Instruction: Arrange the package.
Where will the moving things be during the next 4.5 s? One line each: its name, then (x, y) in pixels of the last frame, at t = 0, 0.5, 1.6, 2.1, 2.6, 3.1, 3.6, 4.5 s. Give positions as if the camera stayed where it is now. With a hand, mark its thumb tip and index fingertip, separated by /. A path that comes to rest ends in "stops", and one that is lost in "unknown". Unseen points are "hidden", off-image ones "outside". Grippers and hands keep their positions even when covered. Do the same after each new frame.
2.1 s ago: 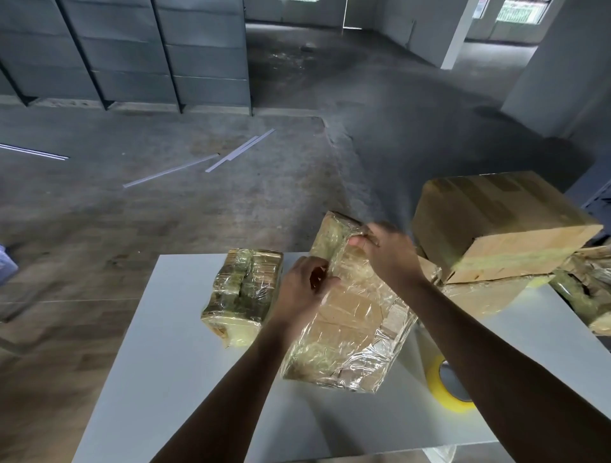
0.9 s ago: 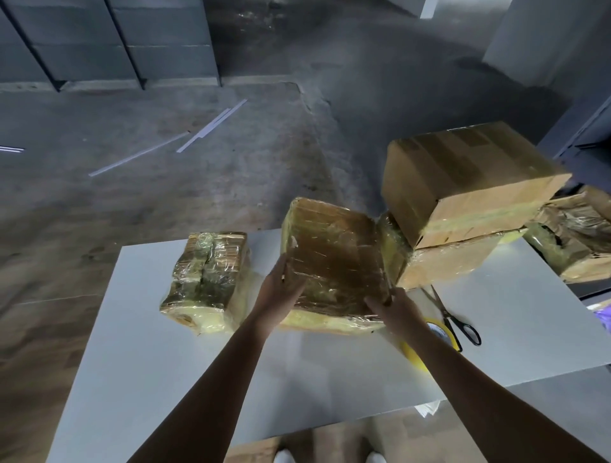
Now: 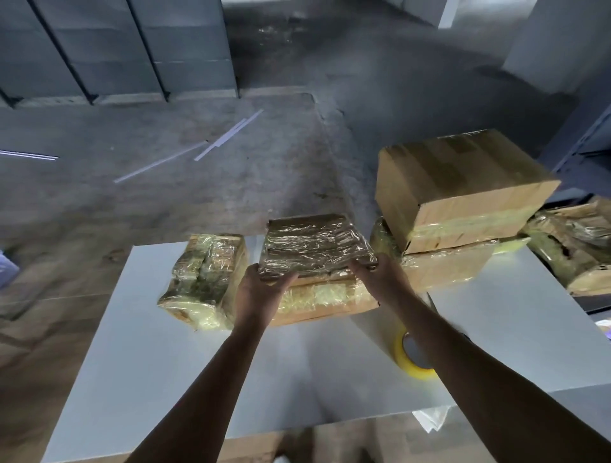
medium taped cardboard box: (318, 267) (310, 261) (289, 251) (299, 249) (314, 265) (321, 266) stops
small tape-wrapped box: (202, 281) (202, 281) (202, 281) (202, 281) (202, 281) (202, 281) (202, 281) (212, 294)
left hand: (296, 269)/(267, 268) (254, 256)/(259, 269) (283, 273)/(239, 232) (274, 266)/(246, 226) (264, 260)/(264, 273) (294, 279)/(290, 256) (288, 310)/(307, 296) (194, 286)/(182, 282)
right hand: (347, 259)/(368, 258) (363, 247)/(358, 262) (301, 198)/(294, 189) (334, 231)/(340, 198) (345, 286)/(344, 260) (324, 304)/(320, 281) (317, 300)/(308, 288) (221, 282)/(238, 284)

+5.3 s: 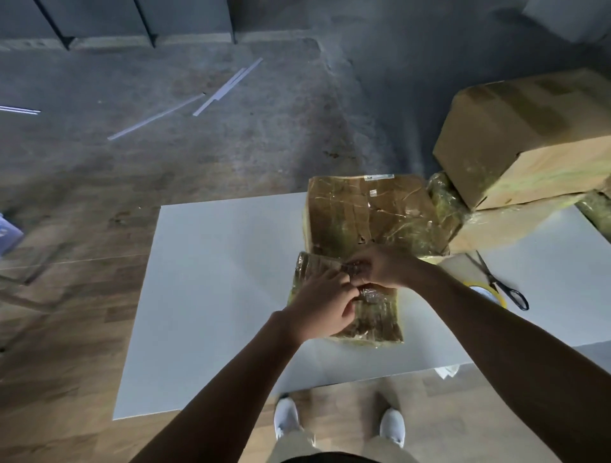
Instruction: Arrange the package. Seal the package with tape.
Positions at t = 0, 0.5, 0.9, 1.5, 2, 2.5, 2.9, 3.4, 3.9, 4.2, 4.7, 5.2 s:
small tape-wrapped box: (346, 301) (413, 295) (410, 295) (415, 298) stops
yellow tape roll: (483, 298) (483, 298) (483, 298) (483, 298) (481, 304) (514, 256) (495, 237) (468, 237) (442, 241) (448, 247) (439, 249) (432, 257)
left hand: (355, 297)/(356, 291) (426, 304)/(419, 297) (432, 302)/(414, 286) (492, 269)/(493, 271) (490, 259)/(495, 259) (465, 251)/(478, 259) (452, 237)/(459, 242) (421, 232)/(427, 237) (399, 234)/(405, 245) (408, 239)/(412, 250) (394, 239)/(392, 243) (381, 247)/(382, 249)
right hand: (350, 282)/(345, 268) (415, 276)/(409, 269) (416, 273)/(414, 257) (487, 276)/(488, 266) (492, 290)/(502, 282) (511, 257)/(532, 235) (490, 246)/(510, 206) (465, 245)/(476, 210) (442, 249)/(445, 217) (440, 250)/(452, 220) (434, 254)/(443, 223) (430, 262)/(432, 229)

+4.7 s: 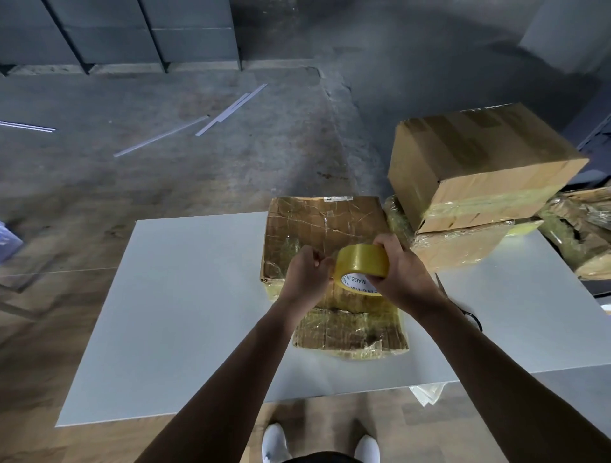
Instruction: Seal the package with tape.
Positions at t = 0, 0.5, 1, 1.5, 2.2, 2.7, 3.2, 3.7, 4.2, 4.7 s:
yellow tape roll: (363, 269) (355, 277) (350, 283) (371, 288) (382, 307) (372, 317) (364, 320) (360, 321) stops
left hand: (327, 258)/(325, 262) (315, 265)/(314, 268) (318, 278)/(307, 274) (320, 271)/(314, 283) (296, 280)/(283, 299) (287, 284)/(277, 302) (284, 292)/(274, 307) (289, 298)/(280, 314) (309, 316)/(300, 341) (314, 299)/(302, 303)
right hand: (364, 274)/(371, 244) (360, 282)/(360, 250) (354, 298)/(351, 258) (370, 293)/(360, 259) (381, 303)/(350, 275) (361, 305)/(337, 278) (352, 311)/(331, 284) (351, 310)/(330, 285) (350, 314)/(328, 289) (356, 309)/(331, 276)

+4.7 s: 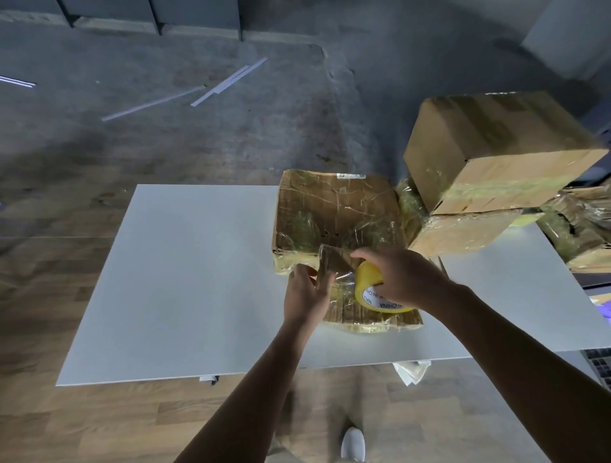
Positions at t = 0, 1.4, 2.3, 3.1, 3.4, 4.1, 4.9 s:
yellow tape roll: (382, 288) (416, 277) (445, 298) (445, 297) (451, 304) (422, 307) (421, 307)
left hand: (331, 270)/(317, 274) (352, 280)/(346, 276) (383, 284)/(357, 268) (415, 284)/(381, 287) (418, 286)/(383, 289) (409, 291)/(390, 276) (375, 278)/(366, 289)
right hand: (374, 282)/(351, 248) (414, 288)/(405, 257) (432, 286)/(405, 270) (442, 303)/(441, 279) (449, 308)/(431, 286) (421, 311)/(404, 291) (421, 309)/(405, 286)

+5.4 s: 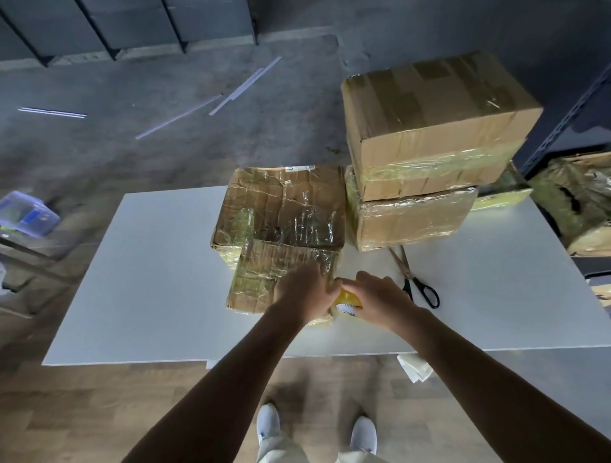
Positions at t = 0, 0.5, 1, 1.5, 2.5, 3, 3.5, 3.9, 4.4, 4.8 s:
small tape-wrapped box: (284, 280) (278, 278) (272, 283) (254, 289) (245, 286) (248, 283) (249, 287) (249, 285) (246, 288) (236, 295)
yellow tape roll: (351, 299) (341, 274) (274, 268) (306, 284) (311, 296) (314, 293) (333, 310) (321, 313) (322, 310) (309, 292)
left hand: (337, 273)/(317, 272) (295, 254)/(288, 259) (241, 264)/(236, 267) (230, 265)/(223, 275) (236, 262)/(210, 246) (266, 275)/(266, 269) (281, 288)/(266, 276) (289, 282)/(273, 274) (302, 286)/(279, 271) (274, 270)/(264, 279)
right hand: (347, 301)/(332, 279) (340, 283)/(328, 244) (291, 274)/(256, 242) (302, 282)/(275, 260) (295, 284)/(275, 265) (317, 296)/(295, 267) (330, 308)/(306, 282) (315, 300)/(294, 280) (325, 318)/(317, 283) (315, 295)/(303, 263)

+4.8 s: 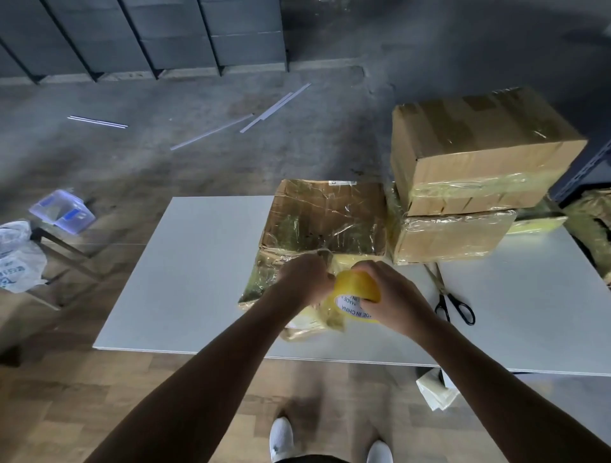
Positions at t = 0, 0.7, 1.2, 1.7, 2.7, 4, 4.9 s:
small tape-wrapped box: (291, 291) (293, 292) (295, 294) (294, 292) (293, 294) (281, 293) (280, 295)
yellow tape roll: (357, 295) (304, 278) (308, 280) (332, 268) (336, 275) (348, 303) (344, 319)
left hand: (327, 271)/(318, 279) (265, 273)/(258, 290) (258, 281)/(263, 270) (268, 280)/(265, 269) (300, 286)/(303, 280) (321, 286)/(304, 273) (331, 298)/(300, 272)
right hand: (363, 298)/(353, 267) (310, 292)/(283, 254) (307, 294)/(295, 262) (340, 269)/(309, 257) (347, 281)/(319, 252) (350, 309)/(335, 289) (336, 322)/(327, 303)

